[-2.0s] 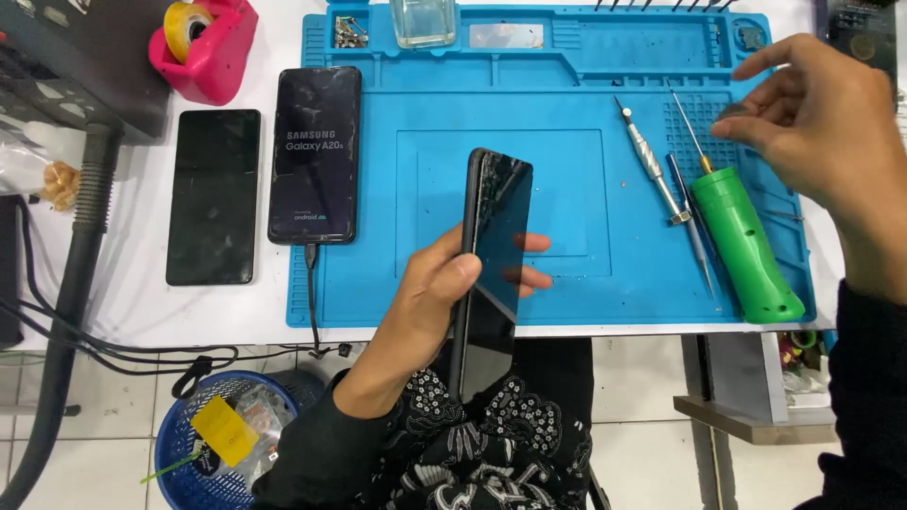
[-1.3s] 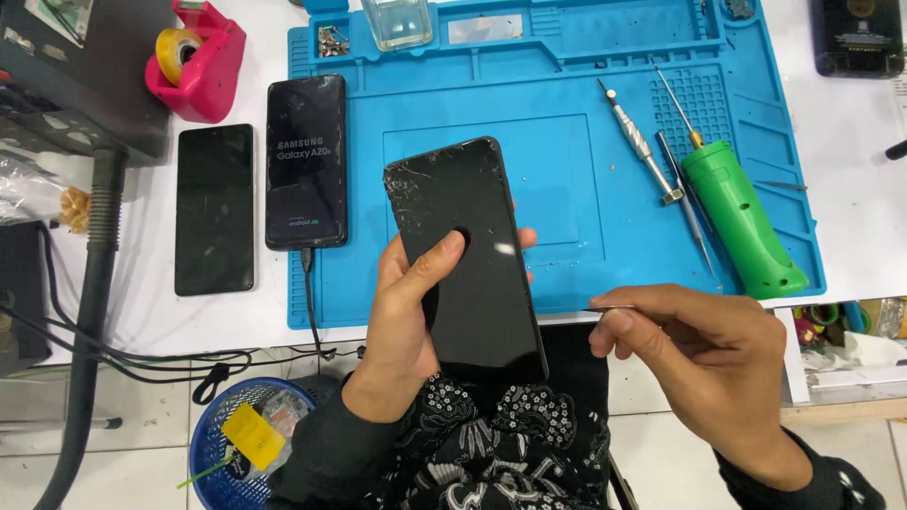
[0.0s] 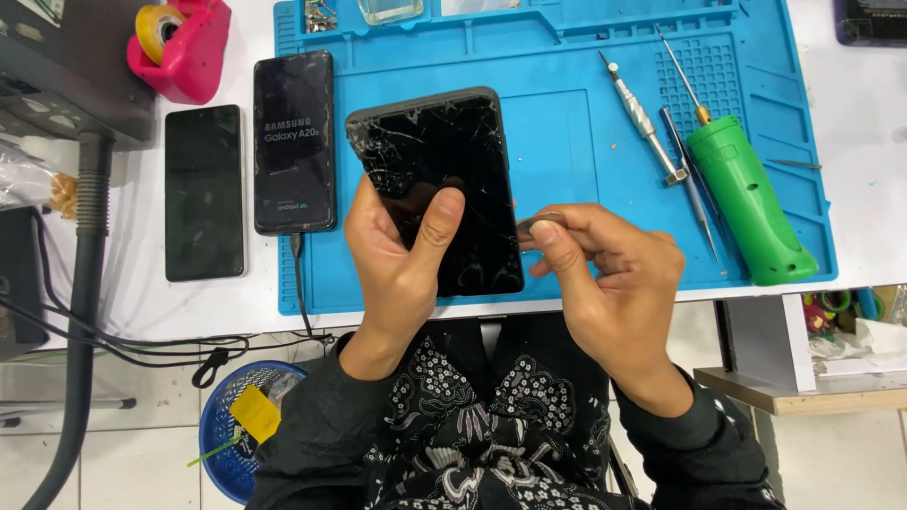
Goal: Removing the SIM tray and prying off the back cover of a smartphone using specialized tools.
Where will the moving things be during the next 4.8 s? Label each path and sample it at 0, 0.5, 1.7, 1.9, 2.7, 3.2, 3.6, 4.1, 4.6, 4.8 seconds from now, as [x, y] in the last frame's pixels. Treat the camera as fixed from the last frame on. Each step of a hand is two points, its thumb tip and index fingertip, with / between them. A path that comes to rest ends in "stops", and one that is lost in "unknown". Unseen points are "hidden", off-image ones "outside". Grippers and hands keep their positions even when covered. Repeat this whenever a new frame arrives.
black smartphone with cracked screen: [442, 194] [441, 204] [413, 178] [438, 172] [473, 223] [438, 196] [433, 201] [403, 225] [371, 274] [363, 311]
thin metal pry pick: [539, 224] [535, 231] [536, 290] [551, 254] [615, 201] [547, 292] [548, 305] [548, 327] [544, 327] [536, 325]
left hand: [451, 192]/[432, 168] [451, 207]/[417, 225] [395, 188]/[377, 138] [408, 200]/[370, 130] [474, 218]/[475, 164] [455, 202]/[431, 144] [449, 212]/[412, 142] [417, 250]/[363, 171] [393, 299]/[343, 233] [389, 332]/[330, 265]
right hand: [539, 225]/[532, 224] [537, 232]/[527, 235] [534, 287]/[519, 299] [556, 252]/[545, 256] [638, 189]/[611, 208] [547, 293]/[541, 294] [546, 305]/[540, 298] [546, 326]/[548, 312] [547, 323]/[541, 306] [539, 321]/[542, 305]

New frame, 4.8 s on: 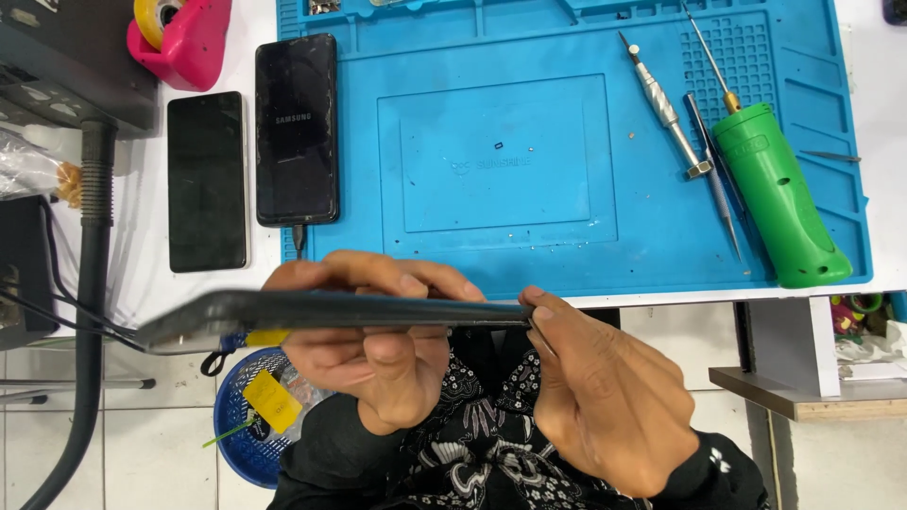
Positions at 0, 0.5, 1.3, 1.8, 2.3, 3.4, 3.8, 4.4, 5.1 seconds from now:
black smartphone with cracked screen: [354, 315] [352, 318] [364, 277] [356, 283] [431, 188] [420, 193] [419, 191] [431, 194] [423, 202]
thin metal pry pick: [540, 330] [533, 332] [550, 326] [526, 303] [587, 227] hidden hidden [583, 223] [583, 223]
SIM tray with white card: hidden hidden hidden hidden hidden hidden hidden [506, 278] [553, 136]
left hand: [381, 337]/[320, 265] [381, 341]/[319, 272] [374, 304]/[304, 257] [389, 305]/[378, 317] [437, 194]/[381, 124] [421, 195]/[385, 127] [421, 193]/[385, 125] [428, 193]/[399, 128] [417, 202]/[379, 135]
right hand: [544, 324]/[547, 309] [533, 315]/[542, 309] [542, 320]/[544, 308] [521, 296]/[533, 283] [597, 211]/[617, 167] [530, 273]/[518, 284] [503, 275]/[500, 243] [530, 273]/[506, 252] [585, 117]/[565, 122]

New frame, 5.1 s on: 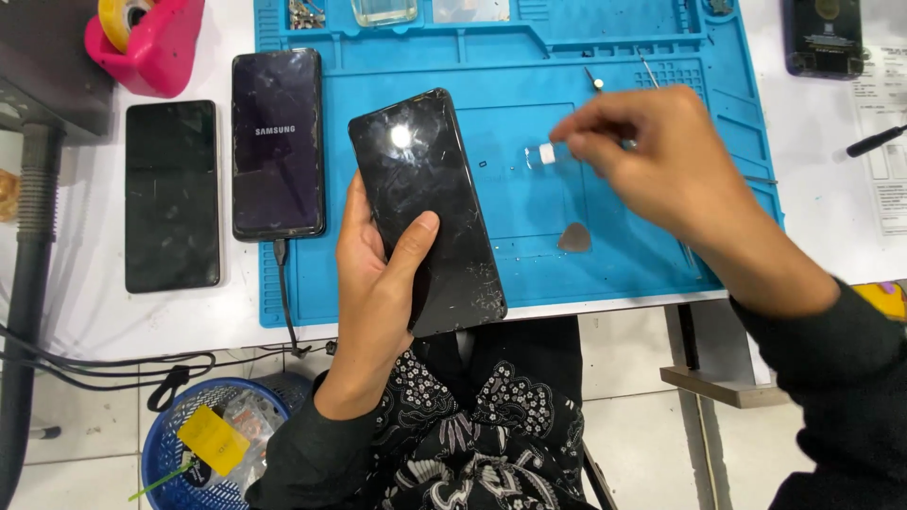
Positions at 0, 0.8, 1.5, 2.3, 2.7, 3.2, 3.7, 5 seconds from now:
black smartphone with cracked screen: [428, 213] [430, 206] [430, 209] [407, 212] [400, 219] [397, 221] [365, 243] [363, 326]
thin metal pry pick: [574, 238] [575, 233] [563, 246] [565, 293] [520, 294] [518, 296] [509, 295] [501, 320]
left hand: [427, 212]/[382, 148] [439, 209]/[398, 149] [438, 212]/[402, 152] [424, 219]/[373, 160] [420, 228]/[367, 179] [422, 230]/[357, 179] [385, 260]/[303, 213] [412, 334]/[377, 381]
right hand: [571, 139]/[553, 142] [584, 247]/[579, 232] [561, 256]/[556, 239] [555, 303]/[573, 302] [523, 300]/[513, 296] [518, 301]/[514, 301] [507, 295]/[503, 281] [508, 314]/[506, 297]

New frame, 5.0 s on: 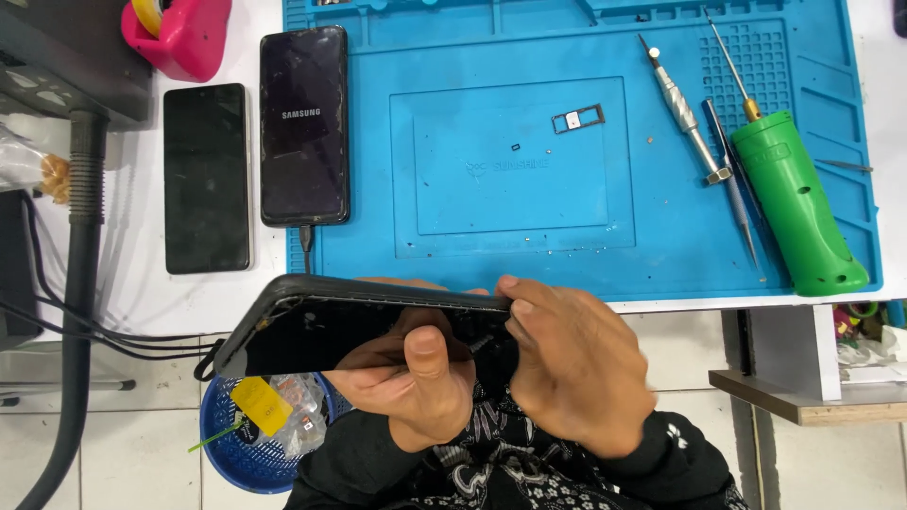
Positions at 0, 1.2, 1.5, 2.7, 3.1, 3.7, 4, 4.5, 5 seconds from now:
black smartphone with cracked screen: [371, 323] [402, 320] [403, 340] [447, 284] [450, 291] [436, 319] [441, 320] [442, 304] [447, 313]
thin metal pry pick: [516, 326] [538, 329] [531, 330] [556, 312] [563, 309] [546, 328] [556, 318] [607, 324] [570, 331]
left hand: [422, 333]/[388, 377] [452, 328]/[376, 321] [461, 335]/[400, 297] [466, 299]/[389, 232] [481, 303]/[386, 237] [492, 329]/[398, 285] [502, 327]/[461, 356] [472, 317]/[397, 259] [489, 334]/[430, 282]
right hand: [526, 317]/[522, 302] [541, 314]/[538, 306] [536, 314]/[533, 306] [564, 314]/[552, 295] [567, 311]/[557, 292] [544, 319]/[549, 302] [557, 315]/[548, 303] [629, 337]/[598, 299] [576, 337]/[558, 313]

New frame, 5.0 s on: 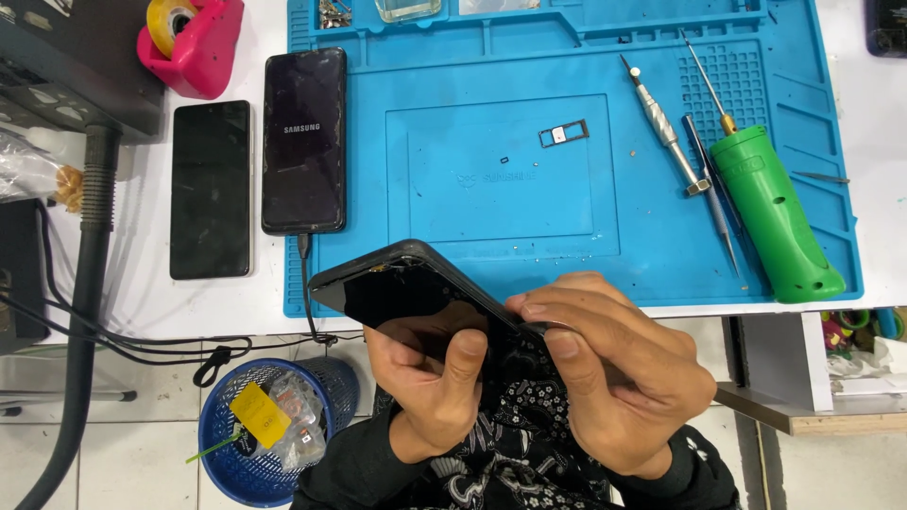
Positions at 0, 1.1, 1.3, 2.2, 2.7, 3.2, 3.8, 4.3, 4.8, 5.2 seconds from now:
black smartphone with cracked screen: [432, 312] [439, 297] [448, 301] [446, 315] [440, 322] [463, 318] [462, 315] [465, 311] [495, 318] [490, 325]
thin metal pry pick: [546, 327] [529, 331] [531, 332] [546, 339] [533, 335] [539, 329] [546, 322] [540, 308] [576, 297] [572, 302]
left hand: [473, 333]/[419, 285] [479, 318]/[429, 274] [463, 305]/[418, 249] [473, 332]/[430, 298] [479, 337]/[421, 299] [469, 317]/[438, 270] [493, 333]/[444, 287] [500, 327]/[452, 280] [513, 330]/[478, 285] [515, 338]/[468, 289]
right hand: [550, 331]/[536, 311] [534, 332]/[536, 313] [592, 373]/[582, 349] [545, 336]/[538, 323] [536, 333]/[534, 315] [563, 321]/[545, 303] [548, 320]/[546, 305] [546, 305]/[544, 294] [580, 290]/[560, 285] [571, 300]/[565, 286]

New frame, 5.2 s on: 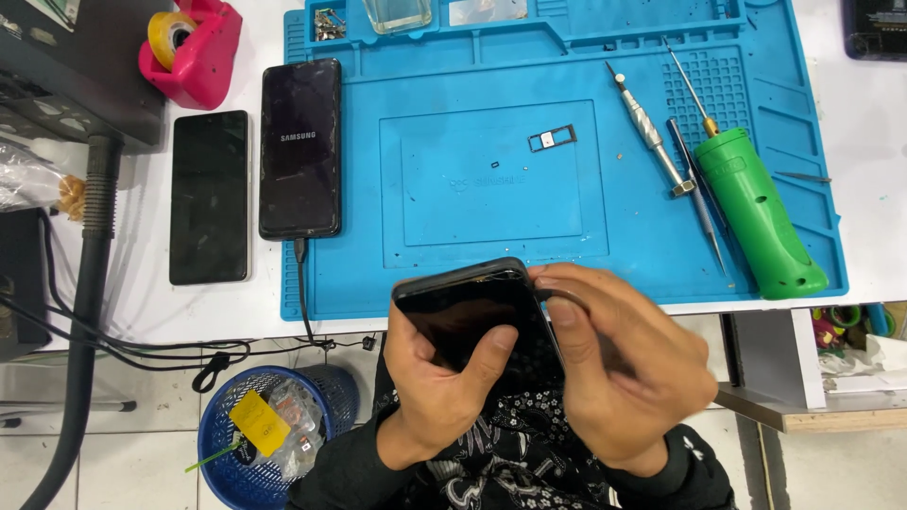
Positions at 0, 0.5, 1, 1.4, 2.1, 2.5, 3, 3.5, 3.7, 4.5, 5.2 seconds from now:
black smartphone with cracked screen: [479, 320] [469, 321] [490, 333] [496, 342] [499, 349] [495, 348] [502, 343] [508, 352] [508, 354] [523, 352] [505, 303]
thin metal pry pick: [556, 296] [541, 304] [599, 289] [604, 316] [591, 335] [573, 346] [610, 336] [542, 322] [539, 328] [561, 363] [622, 245]
left hand: [504, 334]/[458, 287] [498, 340]/[455, 300] [514, 347]/[483, 296] [522, 367]/[482, 317] [523, 373]/[483, 329] [522, 372]/[477, 329] [520, 375]/[488, 318] [539, 380]/[518, 331] [539, 380]/[519, 328] [539, 388]/[527, 343] [429, 325]/[431, 270]
right hand: [554, 294]/[549, 281] [543, 300]/[539, 290] [603, 281]/[583, 281] [601, 322]/[582, 310] [597, 327]/[577, 316] [597, 343]/[563, 314] [603, 328]/[595, 313] [538, 324]/[527, 320] [538, 326]/[528, 324] [555, 356]/[547, 360] [620, 244]/[614, 248]

